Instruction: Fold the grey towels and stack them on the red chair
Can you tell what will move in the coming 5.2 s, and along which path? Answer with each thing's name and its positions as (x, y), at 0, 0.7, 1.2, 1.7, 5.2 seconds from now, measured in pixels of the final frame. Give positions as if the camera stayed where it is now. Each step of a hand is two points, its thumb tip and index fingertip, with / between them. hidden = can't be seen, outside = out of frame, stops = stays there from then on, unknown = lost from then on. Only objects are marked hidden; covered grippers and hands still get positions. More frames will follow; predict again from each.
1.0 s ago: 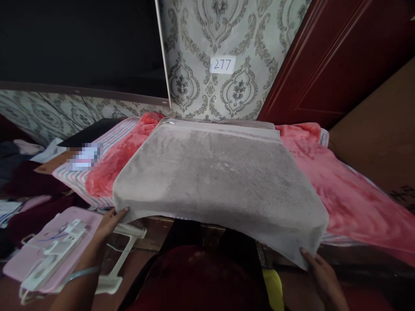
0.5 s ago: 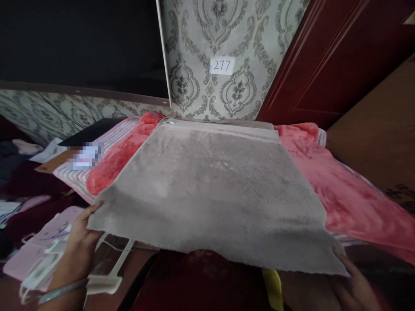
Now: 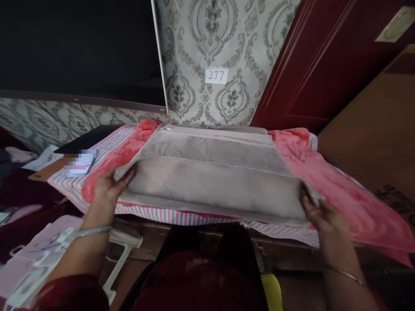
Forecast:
grey towel: (213, 171) (213, 169) (199, 167) (213, 174) (211, 177)
left hand: (118, 169)/(118, 163) (210, 199)/(213, 185) unknown
right hand: (317, 202)/(315, 193) (215, 194)/(211, 181) (292, 190)/(289, 182) (287, 187)/(286, 182) (302, 192)/(298, 189)

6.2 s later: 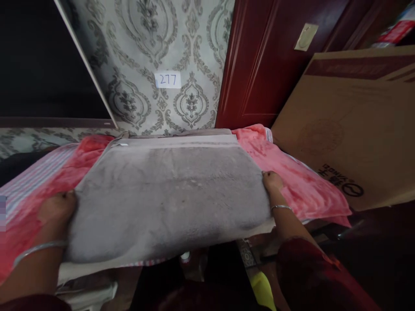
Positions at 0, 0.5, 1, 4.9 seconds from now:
grey towel: (174, 192) (189, 193) (187, 191) (179, 194)
left hand: (74, 191)/(68, 198) (74, 196)/(75, 199) (76, 195)/(78, 202) (113, 182)/(111, 176)
right hand: (264, 172)/(264, 175) (263, 172)/(266, 176) (263, 174)/(265, 171) (232, 176)/(228, 170)

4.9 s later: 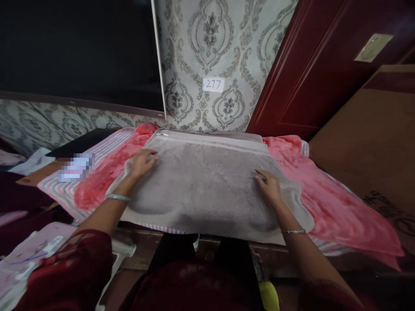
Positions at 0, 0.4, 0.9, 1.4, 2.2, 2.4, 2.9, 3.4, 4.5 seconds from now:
left hand: (161, 157)/(159, 153) (183, 172)/(184, 168) (184, 169)/(184, 170) (185, 172)/(186, 171) (128, 168)/(130, 164) (130, 167)/(131, 162) (130, 166)/(134, 163) (176, 169)/(176, 169) (177, 168)/(175, 169)
right hand: (257, 176)/(254, 171) (233, 177)/(230, 173) (235, 176)/(231, 177) (234, 177)/(232, 179) (233, 178)/(232, 179) (233, 178)/(232, 180) (233, 178)/(232, 179) (233, 175)/(230, 175) (290, 186)/(293, 176)

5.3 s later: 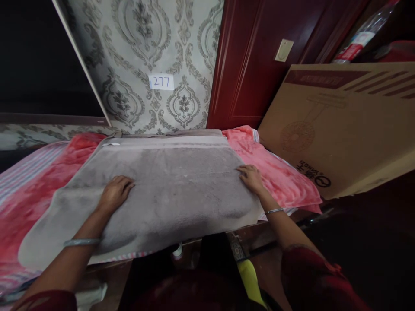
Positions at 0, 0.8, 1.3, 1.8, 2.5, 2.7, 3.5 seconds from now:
grey towel: (165, 187) (172, 188) (173, 198) (161, 202) (179, 189) (176, 191) (171, 192)
left hand: (134, 184)/(134, 185) (105, 185)/(106, 187) (73, 192)/(78, 191) outside (115, 172)/(120, 167) (100, 192)/(104, 182) (64, 221)/(72, 205)
right hand: (241, 175)/(236, 170) (244, 171)/(242, 171) (267, 177)/(263, 174) (335, 162)/(327, 155) (232, 166)/(231, 161) (242, 182)/(240, 176) (250, 201)/(247, 191)

